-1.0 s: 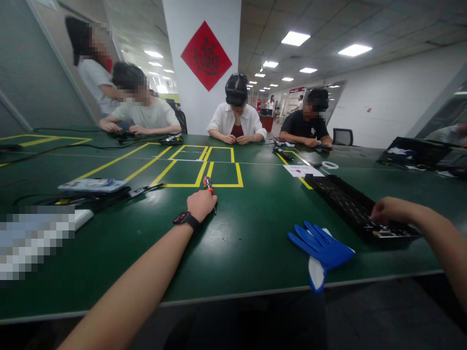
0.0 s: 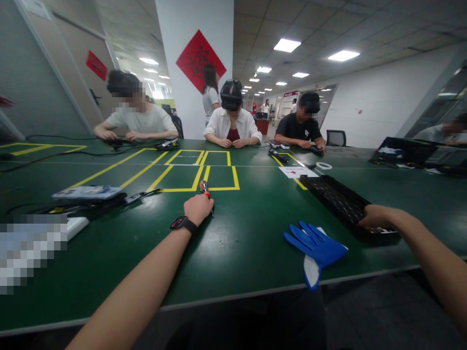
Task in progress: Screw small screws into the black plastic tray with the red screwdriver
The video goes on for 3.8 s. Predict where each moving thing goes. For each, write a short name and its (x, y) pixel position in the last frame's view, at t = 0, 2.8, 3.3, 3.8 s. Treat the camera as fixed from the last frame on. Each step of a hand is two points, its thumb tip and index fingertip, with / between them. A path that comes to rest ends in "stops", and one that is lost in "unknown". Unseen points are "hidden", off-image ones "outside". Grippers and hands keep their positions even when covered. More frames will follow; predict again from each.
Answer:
right hand: (358, 223)/(366, 228) (357, 209)/(361, 212) unknown

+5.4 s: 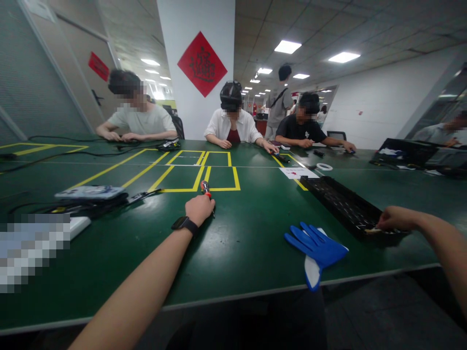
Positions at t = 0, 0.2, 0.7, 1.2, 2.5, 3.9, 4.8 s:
red and black screwdriver: (208, 195) (208, 195) (208, 194) (208, 194) (207, 194) (243, 167) hidden
black plastic tray: (346, 206) (346, 206) (346, 206) (346, 206) (350, 208) (240, 208) (237, 200)
small tan circuit board: (374, 230) (374, 231) (376, 232) hidden (347, 208) (237, 202) (237, 202)
left hand: (213, 200)/(208, 205) (213, 200)/(207, 205) (213, 199)/(208, 206) (214, 200)/(208, 205) (213, 200)/(207, 205) (233, 187)/(228, 187) (215, 188)/(216, 182)
right hand: (377, 226)/(384, 229) (375, 224)/(384, 228) (366, 216)/(367, 217) unknown

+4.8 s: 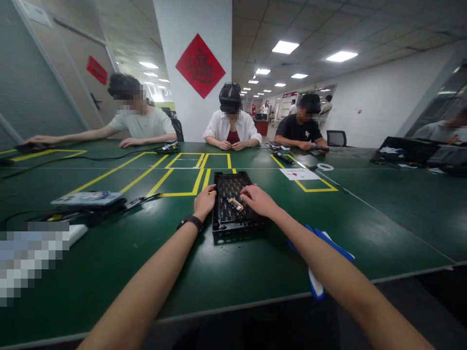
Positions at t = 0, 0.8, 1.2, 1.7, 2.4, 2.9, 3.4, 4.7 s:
small tan circuit board: (236, 203) (238, 210) (238, 207) (228, 228) (230, 228) stops
left hand: (214, 192)/(215, 185) (214, 196)/(218, 187) (217, 201)/(220, 186) (216, 200)/(220, 187) (215, 200)/(220, 193) stops
right hand: (243, 197)/(243, 194) (242, 209)/(240, 206) (239, 206)/(240, 204) (232, 227)/(230, 222) stops

